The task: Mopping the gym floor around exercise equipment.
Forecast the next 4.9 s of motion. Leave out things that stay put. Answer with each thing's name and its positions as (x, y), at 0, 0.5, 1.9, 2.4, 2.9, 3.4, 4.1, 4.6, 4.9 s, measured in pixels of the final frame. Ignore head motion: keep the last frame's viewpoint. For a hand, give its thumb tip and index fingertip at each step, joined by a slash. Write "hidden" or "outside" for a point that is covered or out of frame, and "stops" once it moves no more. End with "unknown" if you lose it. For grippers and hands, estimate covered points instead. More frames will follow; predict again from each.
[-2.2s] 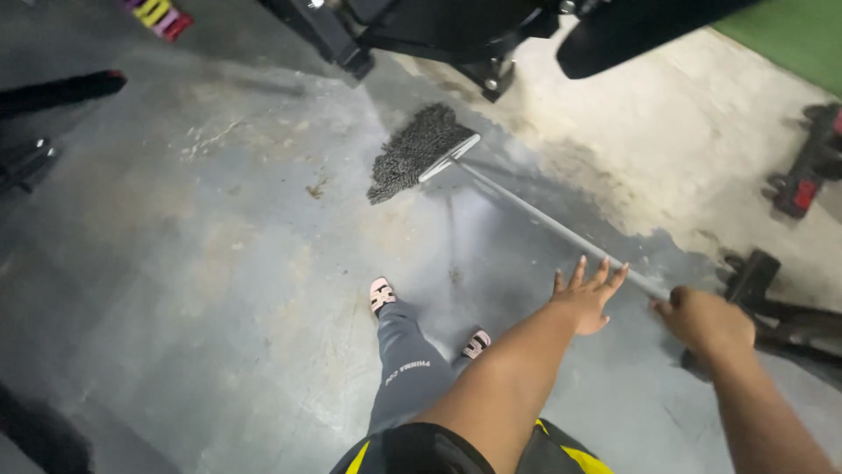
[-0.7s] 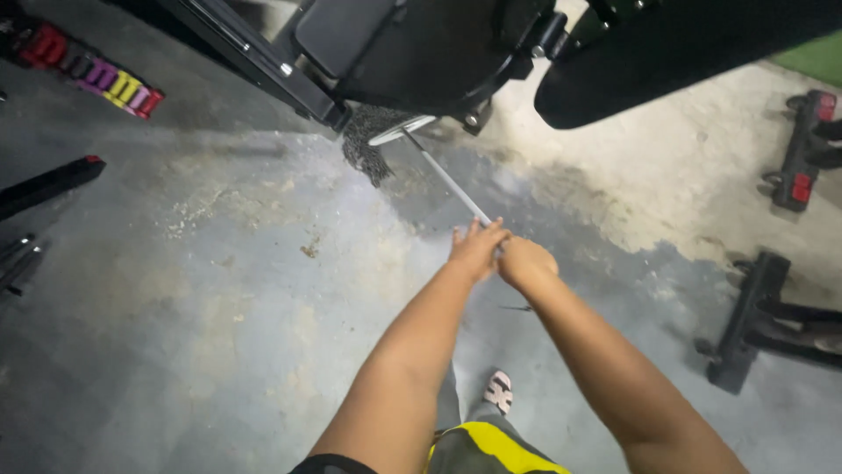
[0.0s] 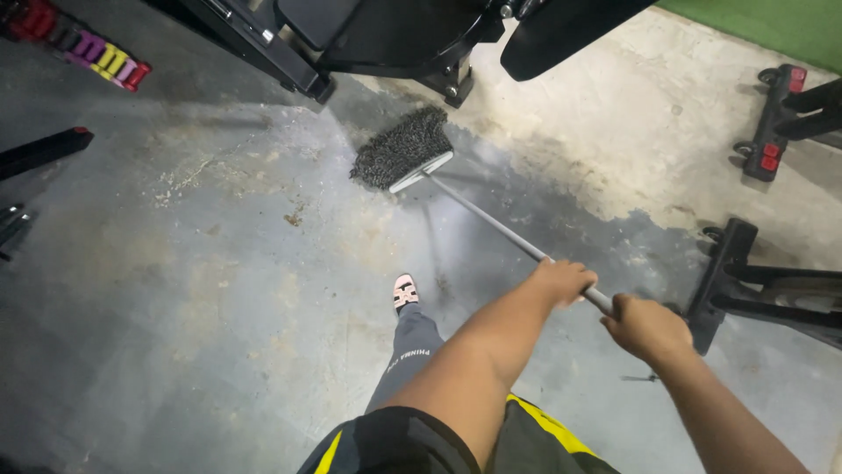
gray string mop with long handle: (476, 211) (448, 165) (627, 300) (558, 301) (528, 293) (559, 249) (672, 100) (720, 30) (746, 16)
left hand: (583, 297)/(589, 286) (523, 245)/(527, 239) (681, 421)/(686, 417) (490, 338)/(490, 326) (469, 360)/(456, 365) (493, 345)/(484, 333) (646, 181)/(631, 188) (696, 94)/(678, 108) (724, 82)/(706, 93)
right hand: (604, 321)/(618, 316) (542, 256)/(551, 254) (696, 455)/(711, 463) (480, 370)/(473, 368) (466, 327)/(458, 335) (503, 296)/(494, 307) (615, 172)/(608, 182) (668, 90)/(662, 94) (685, 82)/(684, 90)

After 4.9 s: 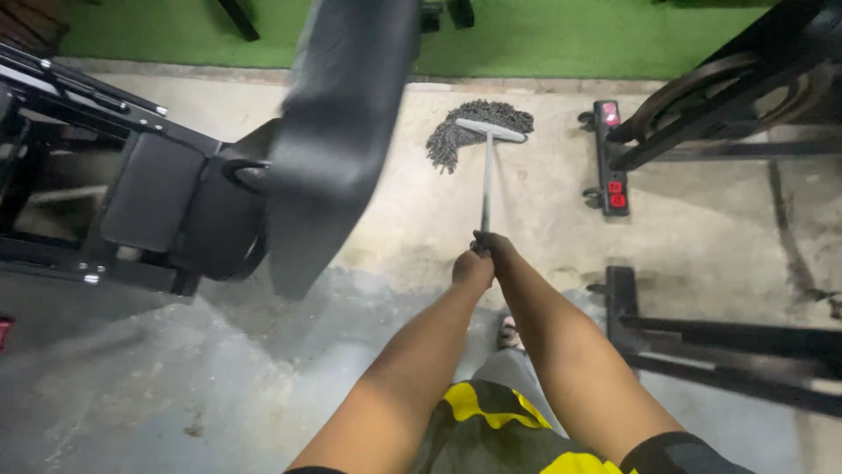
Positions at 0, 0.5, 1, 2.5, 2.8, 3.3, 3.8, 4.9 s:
gray string mop with long handle: (488, 171) (507, 146) (493, 179) (508, 166) (514, 159) (511, 247) (483, 388) (564, 265)
left hand: (488, 249)/(483, 254) (517, 224)/(512, 233) (489, 273)/(494, 286) (495, 268)/(489, 267) (507, 262)/(503, 258) (492, 384)/(479, 356) outside (580, 426)/(557, 408)
right hand: (474, 229)/(476, 237) (501, 213)/(503, 223) (474, 253)/(473, 264) (487, 249)/(483, 248) (498, 248)/(496, 251) (474, 324)/(469, 333) (411, 466)/(409, 469) (548, 354)/(553, 361)

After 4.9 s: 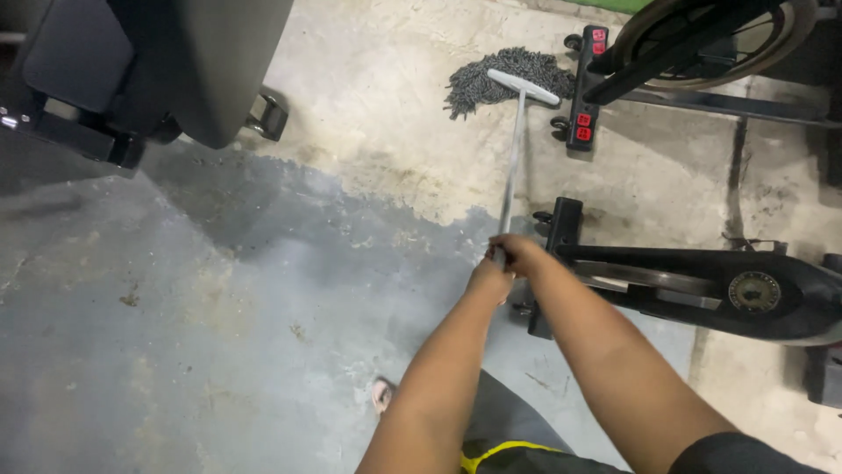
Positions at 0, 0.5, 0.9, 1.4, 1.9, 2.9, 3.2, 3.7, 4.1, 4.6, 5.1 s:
gray string mop with long handle: (516, 145) (481, 210) (430, 318) (415, 384) (479, 419) outside (497, 434) (438, 295) (420, 193) (397, 80) outside
left hand: (496, 286)/(479, 273) (454, 362)/(435, 336) (369, 469)/(366, 416) outside outside outside outside (454, 418)/(468, 391) (457, 293)/(466, 272) (451, 156)/(451, 142) (412, 48)/(410, 45)
right hand: (488, 241)/(491, 247) (440, 309)/(440, 315) (373, 385)/(371, 388) (373, 417)/(371, 417) (488, 467)/(487, 473) outside outside (461, 431)/(473, 428) (457, 306)/(474, 308) (459, 161)/(463, 164) (416, 43)/(420, 51)

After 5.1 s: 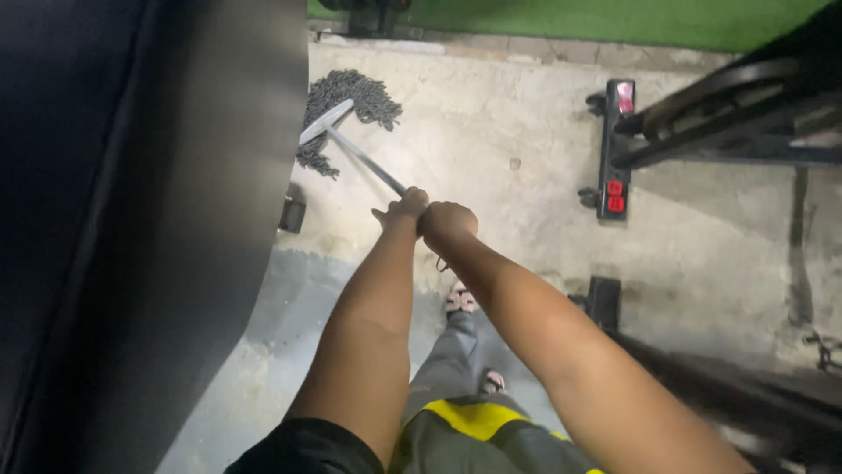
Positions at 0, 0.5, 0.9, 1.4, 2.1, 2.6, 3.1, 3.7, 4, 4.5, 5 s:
gray string mop with long handle: (362, 157) (367, 157) (433, 242) (484, 358) (412, 400) (429, 464) outside outside outside outside outside
left hand: (425, 213)/(423, 202) (450, 240)/(448, 222) (523, 321)/(524, 296) (592, 445)/(598, 426) (490, 449)/(498, 424) outside outside outside outside outside outside
right hand: (430, 230)/(435, 230) (467, 248)/(468, 236) (549, 354)/(556, 326) outside outside outside outside outside outside outside outside

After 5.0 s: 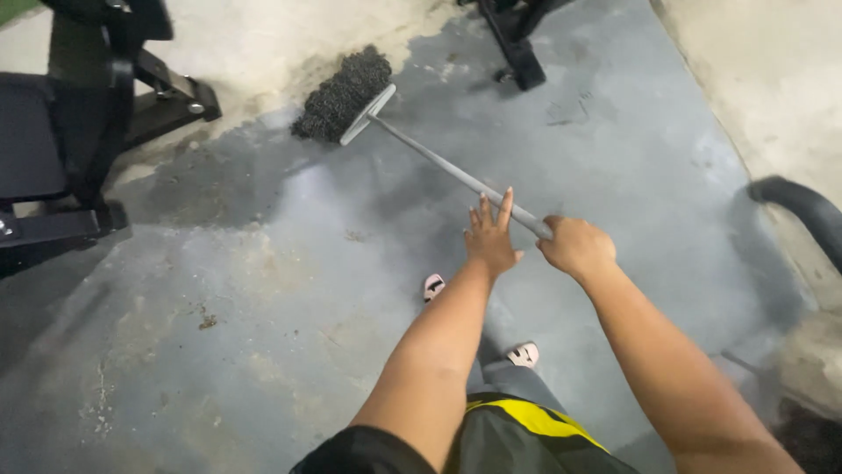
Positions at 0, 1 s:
gray string mop with long handle: (428, 153) (686, 274)
left hand: (519, 253)/(511, 192) (735, 413)/(751, 381)
right hand: (541, 244)/(546, 229) (770, 470)/(785, 455)

